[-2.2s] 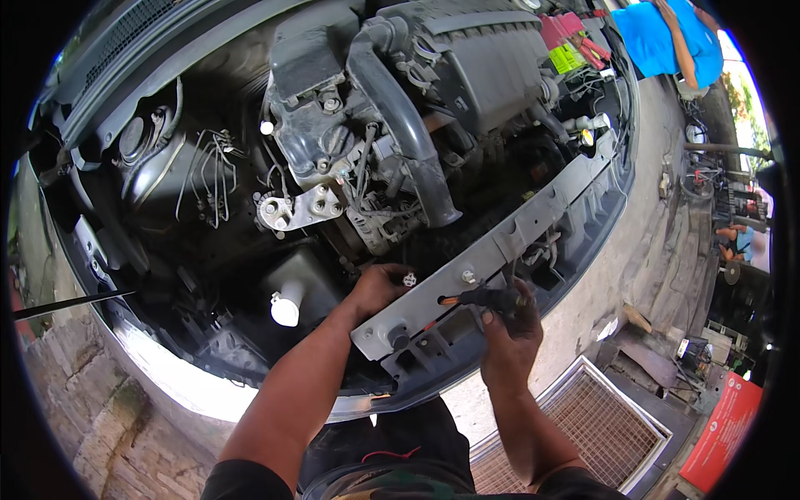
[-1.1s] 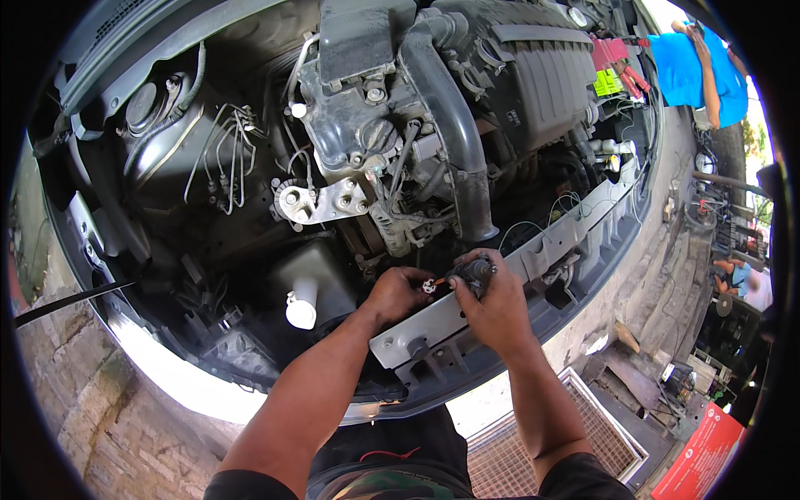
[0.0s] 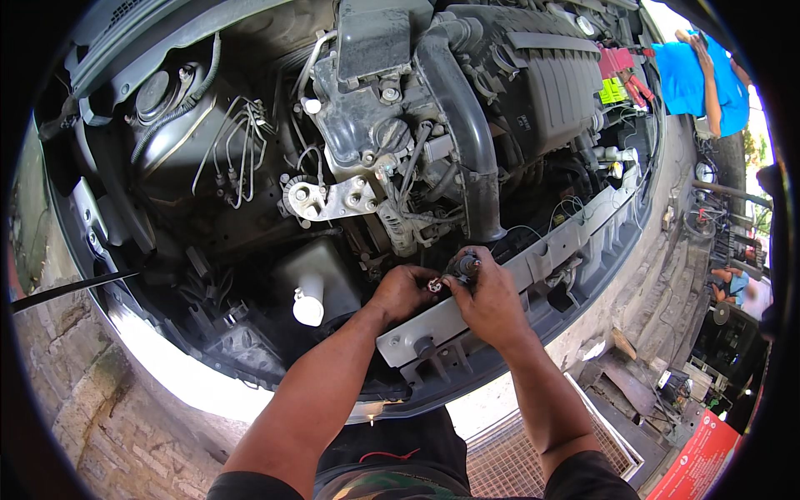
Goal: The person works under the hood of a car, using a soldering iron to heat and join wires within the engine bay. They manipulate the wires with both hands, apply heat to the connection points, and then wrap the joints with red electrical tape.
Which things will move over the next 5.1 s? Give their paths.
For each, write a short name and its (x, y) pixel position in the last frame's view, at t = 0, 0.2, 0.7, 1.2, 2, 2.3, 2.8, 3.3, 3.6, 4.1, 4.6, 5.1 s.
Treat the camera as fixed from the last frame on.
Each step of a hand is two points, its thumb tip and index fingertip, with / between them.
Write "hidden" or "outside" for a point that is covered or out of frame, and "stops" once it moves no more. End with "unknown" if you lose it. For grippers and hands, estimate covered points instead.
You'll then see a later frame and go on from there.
black test light probe with orange tip: (465, 269) (464, 269) (456, 264) (466, 262) (461, 265) (466, 265) (446, 264) (413, 273) (397, 266) (379, 277) (376, 294) (379, 301)
left hand: (437, 297)/(439, 279) (438, 297)/(437, 280) (438, 297)/(439, 281) (435, 298)/(438, 277) (434, 296)/(437, 277) (436, 298)/(440, 280) (435, 294)/(435, 281) (425, 278)/(431, 270) (412, 280)/(421, 275) (402, 301)/(407, 293) (416, 304)/(415, 297) (421, 308)/(422, 301)
right hand: (450, 278)/(461, 258) (449, 279)/(460, 256) (446, 276)/(457, 254) (454, 276)/(464, 250) (451, 277)/(461, 250) (451, 276)/(463, 252) (433, 278)/(452, 253) (453, 314)/(471, 253) (618, 183)/(633, 160) (622, 99)/(631, 106) (639, 101)/(650, 117) (633, 88)/(647, 91)

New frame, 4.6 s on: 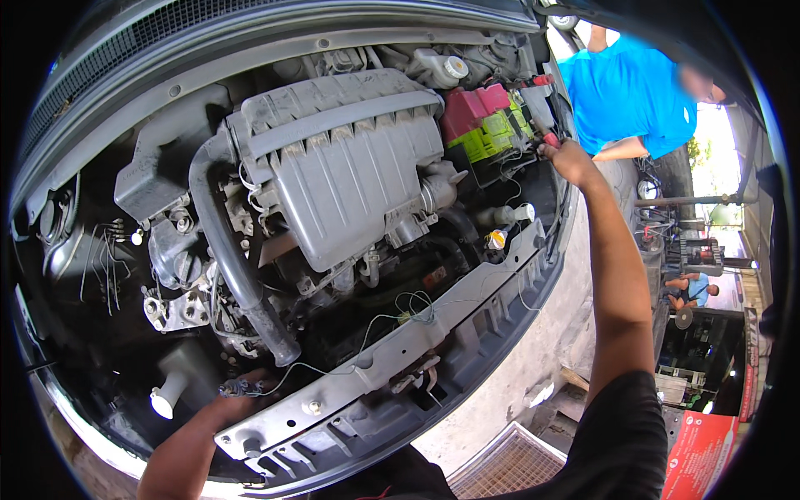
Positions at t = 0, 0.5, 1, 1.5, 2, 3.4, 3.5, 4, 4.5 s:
black test light probe with orange tip: (240, 387) (243, 395) (243, 390) (250, 378) (266, 357) (283, 387) stops
red alligator clamp: (549, 137) (538, 121) (540, 117) (526, 126) stops
left hand: (277, 398)/(280, 390) (281, 403)/(286, 394) (280, 402)/(281, 394) (273, 399)/(273, 394) (285, 385)/(294, 381) (297, 396)/(304, 381) stops
right hand: (538, 144)/(556, 159) (533, 128)/(554, 128) (541, 132)/(551, 123) (535, 141)/(541, 135) (251, 400)/(265, 358) (283, 400)/(274, 378) (281, 400)/(271, 378) (282, 402)/(272, 377) (279, 393)/(278, 373)

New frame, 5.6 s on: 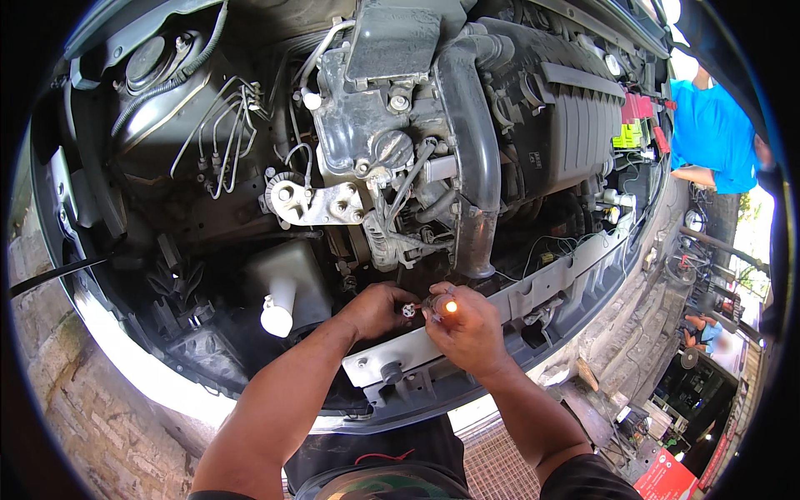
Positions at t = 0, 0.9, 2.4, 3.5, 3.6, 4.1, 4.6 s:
black test light probe with orange tip: (441, 306) (447, 304) (450, 309) (431, 312) (439, 314) (424, 306) (375, 298)
left hand: (413, 326)/(417, 303) (406, 322)/(414, 304) (407, 318)/(415, 300) (407, 317)/(416, 300) (408, 317)/(417, 299) (404, 320)/(413, 303) (388, 316)/(394, 300)
right hand: (429, 316)/(434, 302) (432, 315)/(439, 295) (433, 317)/(440, 297) (426, 319)/(428, 295) (426, 322)/(427, 297) (419, 320)/(419, 292) (530, 313)/(543, 272)

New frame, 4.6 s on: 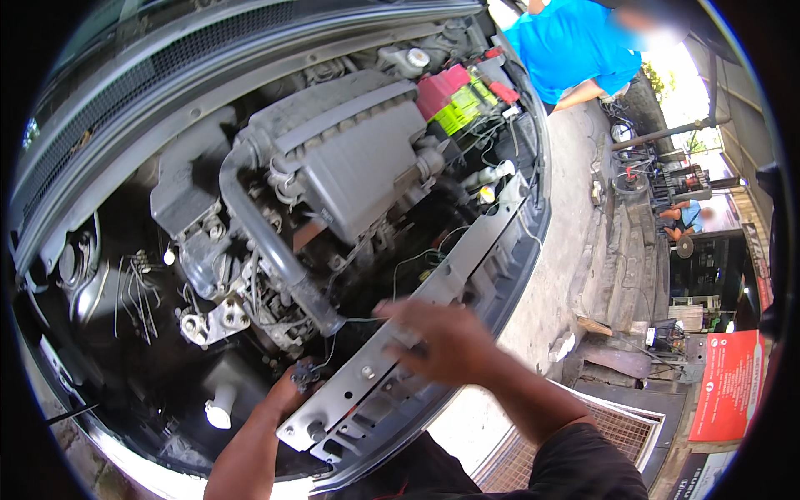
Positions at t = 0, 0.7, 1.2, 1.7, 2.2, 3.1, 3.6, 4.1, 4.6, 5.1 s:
black test light probe with orange tip: (305, 375) (283, 395) hidden hidden hidden hidden hidden (312, 352) (335, 353) (339, 354)
red alligator clamp: (501, 91) (485, 84) (481, 101) (465, 82) (466, 102) (462, 97) (468, 107) stops
left hand: (322, 385)/(322, 370) (298, 381)/(313, 378) unknown
right hand: (392, 343)/(381, 304) (496, 99)/(498, 92) (495, 109)/(500, 107) (474, 97)/(474, 88) (460, 116)/(466, 118) (457, 110)/(462, 113) (438, 254)/(441, 242) (311, 378)/(312, 345) (329, 367)/(329, 344) (332, 364)/(329, 341)

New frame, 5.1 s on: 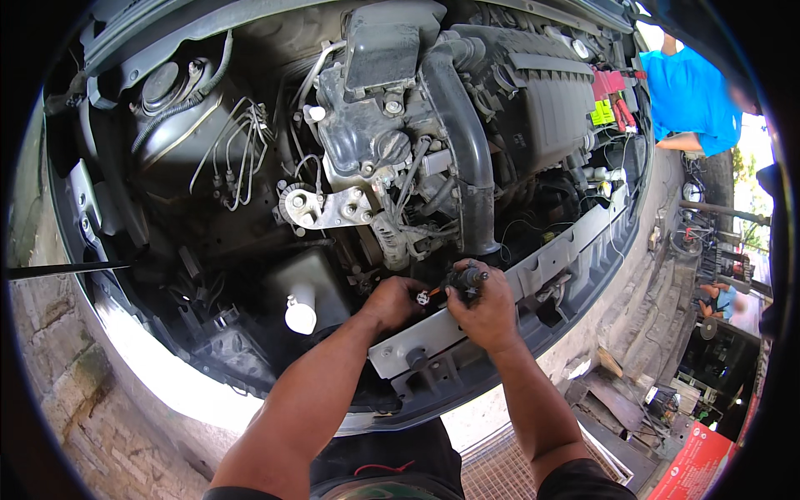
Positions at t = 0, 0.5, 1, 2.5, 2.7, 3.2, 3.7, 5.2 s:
black test light probe with orange tip: (464, 282) (457, 282) (463, 279) (464, 282) (461, 283) (483, 300) (491, 308) (493, 312)
pink and white wiring connector: (422, 297) (425, 300) (422, 298) (426, 301) (427, 302) (400, 298) (368, 304) (376, 303)
left hand: (424, 311)/(426, 292) (426, 310)/(430, 292) (422, 309)/(420, 293) (429, 309)/(430, 295) (429, 311)/(431, 297) (407, 306)/(403, 291) (372, 311)/(363, 297) (378, 311)/(376, 293)
right hand: (451, 291)/(459, 266) (445, 292)/(452, 271) (446, 288)/(465, 279) (450, 292)/(460, 270) (447, 293)/(457, 270) (465, 306)/(483, 282) (474, 318)/(495, 288) (475, 328)/(496, 292)

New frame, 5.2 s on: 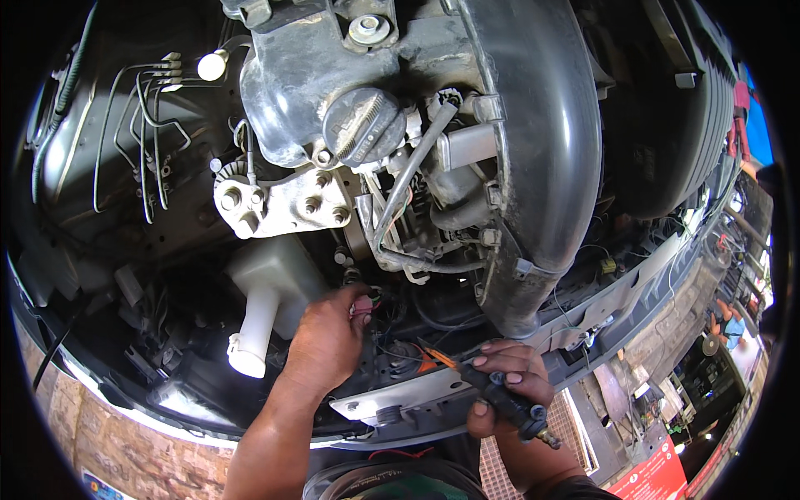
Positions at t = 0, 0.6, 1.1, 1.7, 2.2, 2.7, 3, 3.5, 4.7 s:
black test light probe with orange tip: (498, 396) (499, 399) (497, 404) (499, 418) (520, 418) (514, 417) (510, 414) (490, 366) (492, 322)
pink and white wiring connector: (361, 306) (361, 302) (371, 313) (355, 295) (357, 296) (359, 324) (367, 319) (406, 318) (416, 291)
left hand: (362, 318)/(363, 291) (364, 316)/(363, 289) (375, 326)/(373, 299) (362, 310)/(361, 285) (364, 312)/(361, 286) (360, 335)/(365, 315) (372, 335)/(373, 306) (403, 328)/(410, 304) (411, 308)/(416, 278)
right hand: (469, 402)/(511, 375) (465, 403)/(508, 379) (462, 404)/(507, 381) (461, 414)/(500, 398) (485, 432)/(528, 397) (475, 421)/(523, 398) (471, 417)/(521, 393) (462, 364)/(501, 346) (466, 324)/(490, 310)

